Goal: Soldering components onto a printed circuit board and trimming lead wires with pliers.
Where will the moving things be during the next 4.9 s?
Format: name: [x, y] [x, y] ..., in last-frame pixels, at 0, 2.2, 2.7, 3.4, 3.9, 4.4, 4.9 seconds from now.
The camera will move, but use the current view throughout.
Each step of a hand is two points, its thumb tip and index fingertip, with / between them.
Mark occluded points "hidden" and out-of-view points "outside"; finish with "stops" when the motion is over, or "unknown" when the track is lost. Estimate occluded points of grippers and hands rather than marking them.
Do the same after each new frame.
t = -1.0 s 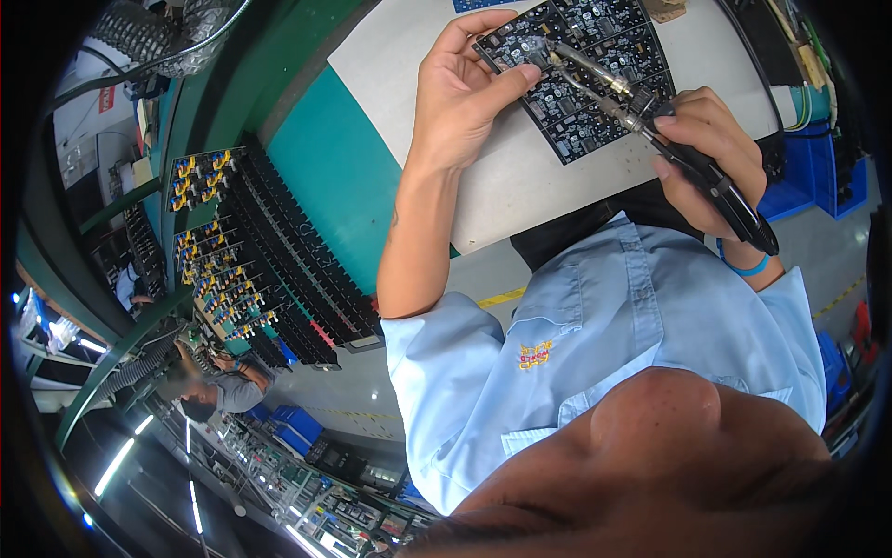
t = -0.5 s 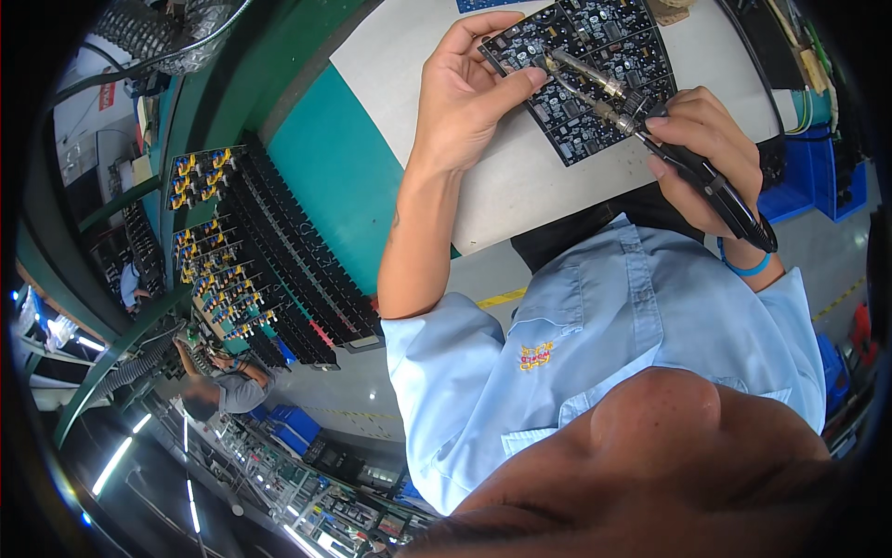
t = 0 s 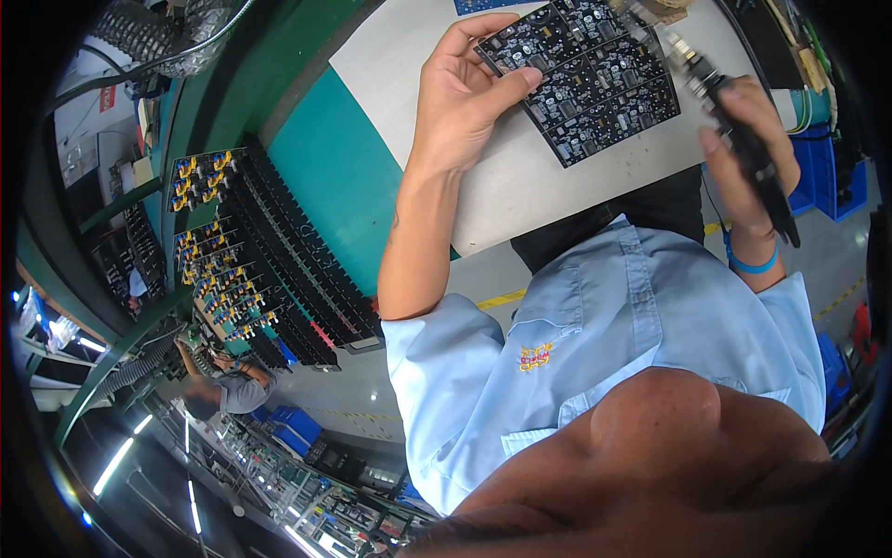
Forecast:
black twin-tip soldering tweezers: [725, 112] [750, 101] [667, 136] [677, 136] [741, 81] [719, 77] [717, 71]
left hand: [536, 75]/[510, 15] [541, 76]/[517, 20] [538, 81]/[513, 23] [538, 82]/[514, 24] [543, 69]/[520, 13] [546, 70]/[520, 1] [544, 66]/outside
right hand: [696, 128]/[701, 84] [710, 98]/[728, 57] [657, 157]/[648, 118] [671, 156]/[663, 115] [703, 80]/[724, 39] [681, 83]/[704, 39] [682, 77]/[704, 35]

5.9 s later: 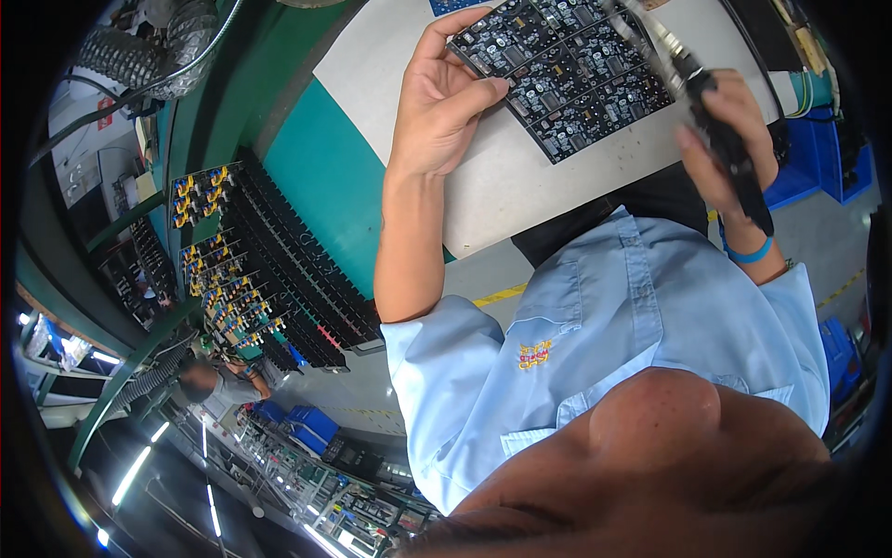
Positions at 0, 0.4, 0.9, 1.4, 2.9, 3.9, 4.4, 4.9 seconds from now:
black circuit board panel: [567, 71] [566, 74] [558, 76] [560, 78] [547, 89] [542, 83] [567, 78] [557, 94]
black twin-tip soldering tweezers: [704, 100] [670, 143] [663, 146] [735, 85] [703, 107] [624, 133] [734, 84] [660, 149]
left hand: [505, 87]/[477, 8] [505, 90]/[478, 10] [503, 94]/[473, 13] [502, 97]/[473, 14] [491, 112]/[459, 24] [489, 108]/[457, 19] [502, 105]/[482, 22] [495, 109]/[468, 25]
right hand: [680, 120]/[695, 80] [660, 161]/[650, 122] [651, 164]/[640, 125] [694, 95]/[712, 53] [662, 135]/[679, 88] [624, 148]/[604, 110] [701, 99]/[716, 49] [647, 173]/[645, 135]

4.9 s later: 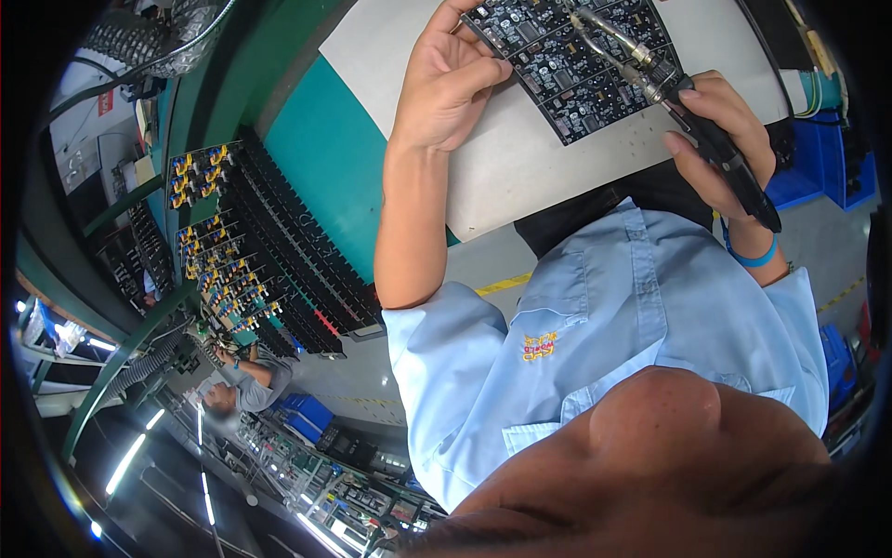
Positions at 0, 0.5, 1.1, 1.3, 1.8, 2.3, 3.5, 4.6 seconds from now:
black circuit board panel: [581, 54] [578, 68] [573, 70] [579, 69] [590, 79] [591, 87] [650, 67] [739, 253]
black twin-tip soldering tweezers: [690, 112] [656, 151] [633, 162] [640, 165] [755, 94] [715, 159] [761, 109] [863, 251]
left hand: [515, 65]/outside [506, 86]/outside [508, 78]/outside [511, 75]/outside [522, 90]/[499, 4] [520, 100]/[495, 10] [601, 97]/[574, 2] [658, 248]/[692, 226]
right hand: [675, 139]/[676, 94] [651, 169]/[638, 136] [635, 179]/[614, 146] [639, 179]/[618, 146] [718, 90]/[742, 48] [698, 162]/[717, 127] [717, 108]/[759, 71] [824, 249]/[867, 210]

